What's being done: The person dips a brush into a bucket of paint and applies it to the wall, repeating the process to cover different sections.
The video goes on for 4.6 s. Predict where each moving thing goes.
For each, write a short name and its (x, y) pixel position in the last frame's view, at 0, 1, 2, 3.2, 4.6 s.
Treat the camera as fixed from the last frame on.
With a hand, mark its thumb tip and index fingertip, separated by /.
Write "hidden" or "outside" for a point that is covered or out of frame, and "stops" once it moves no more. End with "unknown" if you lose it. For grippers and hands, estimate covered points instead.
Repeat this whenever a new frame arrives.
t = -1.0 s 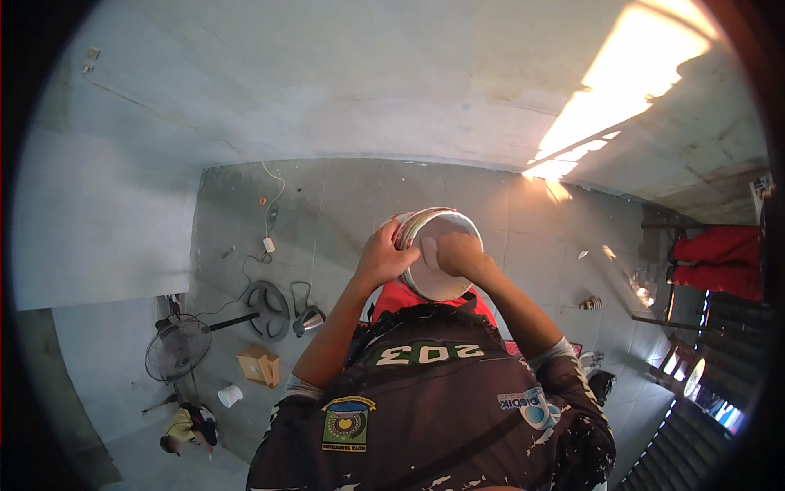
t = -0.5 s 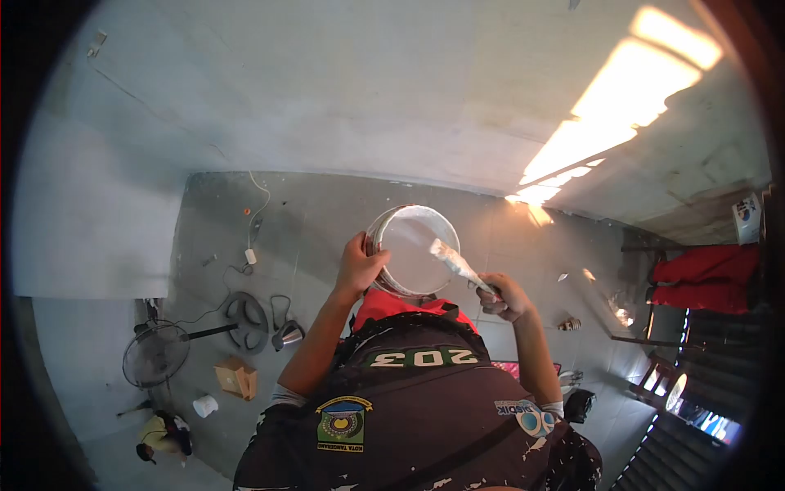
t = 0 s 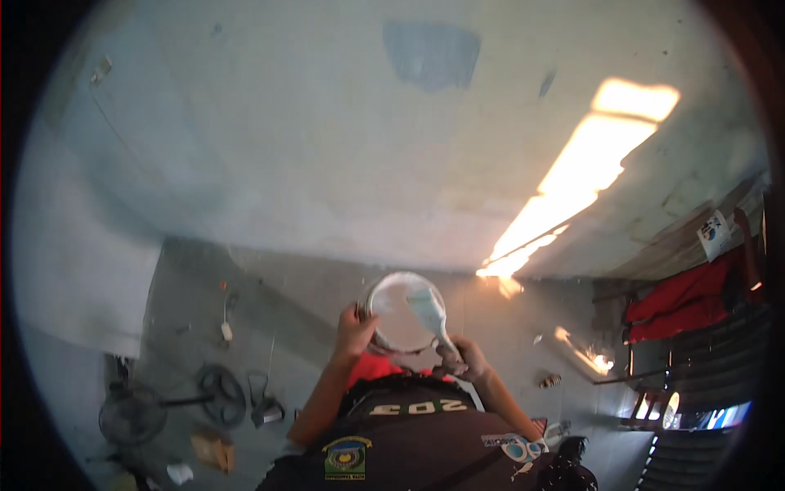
white paint bucket: (404, 313) (328, 280) (345, 270) hidden (363, 263)
wide paintbrush: (432, 319) outside outside hidden (466, 176)
left hand: (377, 312)/(371, 311) (309, 278)/(304, 274) (325, 266)/(321, 264) unknown
right hand: (450, 333)/(441, 344) outside outside unknown

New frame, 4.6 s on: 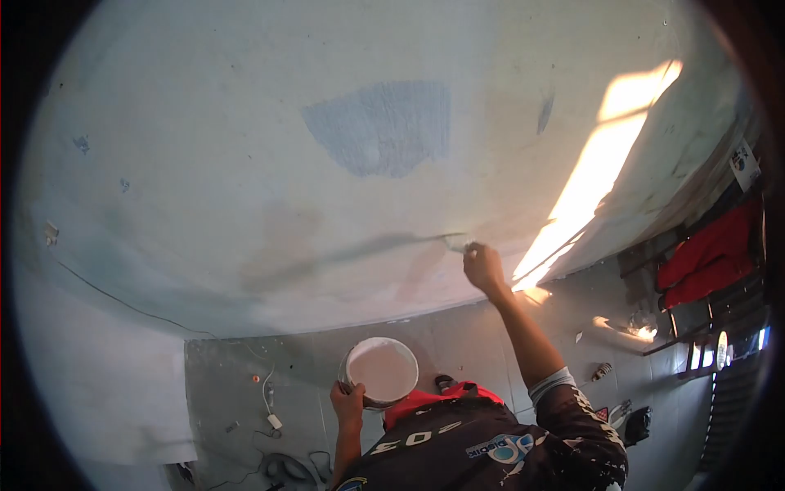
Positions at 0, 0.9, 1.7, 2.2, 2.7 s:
white paint bucket: (380, 372) (386, 371) (389, 378) (383, 395) (383, 393)
wide paintbrush: (461, 244) (453, 269) (453, 241) (450, 276) (454, 243)
left hand: (360, 383)/(352, 383) (366, 382)/(359, 381) (366, 392)/(358, 394) (362, 411)/(354, 412) (362, 411)/(357, 409)
right hand: (466, 249)/(466, 244) (456, 277)/(457, 271) (453, 262)/(456, 246) (452, 285)/(455, 274) (457, 270)/(460, 253)

